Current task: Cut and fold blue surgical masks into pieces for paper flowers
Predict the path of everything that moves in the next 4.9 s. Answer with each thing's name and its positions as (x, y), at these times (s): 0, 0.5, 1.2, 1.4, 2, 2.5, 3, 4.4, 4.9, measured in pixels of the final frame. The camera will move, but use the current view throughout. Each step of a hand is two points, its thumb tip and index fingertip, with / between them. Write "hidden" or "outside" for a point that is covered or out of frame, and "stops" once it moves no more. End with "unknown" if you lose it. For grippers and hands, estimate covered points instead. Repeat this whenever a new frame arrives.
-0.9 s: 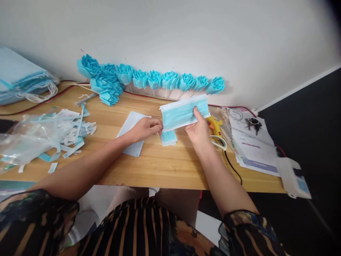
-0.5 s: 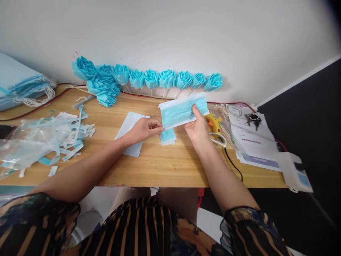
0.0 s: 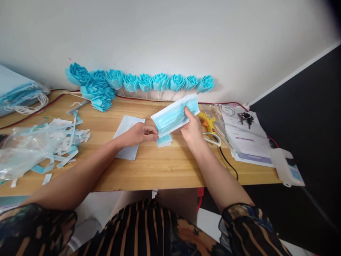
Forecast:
blue pleated surgical mask: (175, 115) (157, 134) (155, 146) (151, 148) (146, 148) (147, 144) (147, 138) (146, 141) (148, 133)
right hand: (185, 106)/(186, 105) (160, 121)/(160, 121) (166, 118)/(164, 120) (164, 121)/(162, 124) (164, 122)/(161, 124) (171, 112)/(166, 114) (166, 119)/(165, 119) (168, 120)/(165, 122) (163, 118)/(160, 124)

